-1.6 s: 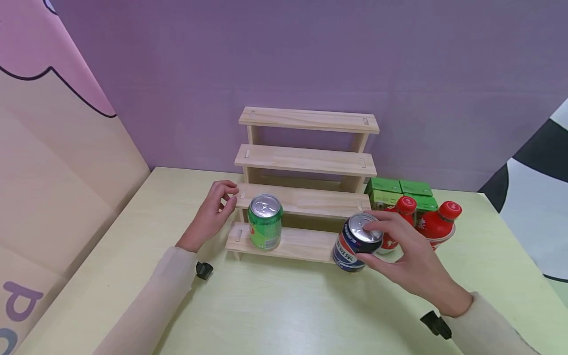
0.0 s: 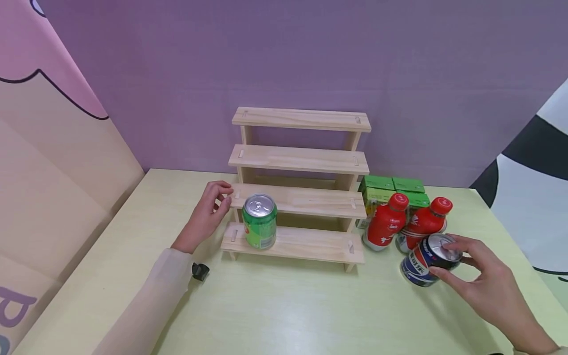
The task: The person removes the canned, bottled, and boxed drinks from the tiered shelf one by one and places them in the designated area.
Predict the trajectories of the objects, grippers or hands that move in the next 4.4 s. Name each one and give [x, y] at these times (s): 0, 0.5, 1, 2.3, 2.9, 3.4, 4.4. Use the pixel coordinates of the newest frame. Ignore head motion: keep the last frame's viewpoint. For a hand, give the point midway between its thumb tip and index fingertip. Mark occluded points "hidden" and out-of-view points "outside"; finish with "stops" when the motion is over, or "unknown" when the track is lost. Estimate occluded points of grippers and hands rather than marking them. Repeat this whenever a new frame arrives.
green soda can: [259, 221] [259, 221] [259, 221] [260, 221] [305, 239] [362, 246] [388, 272]
right hand: [443, 258] [432, 249] [363, 247] [269, 218] [314, 236] [375, 245] [396, 270]

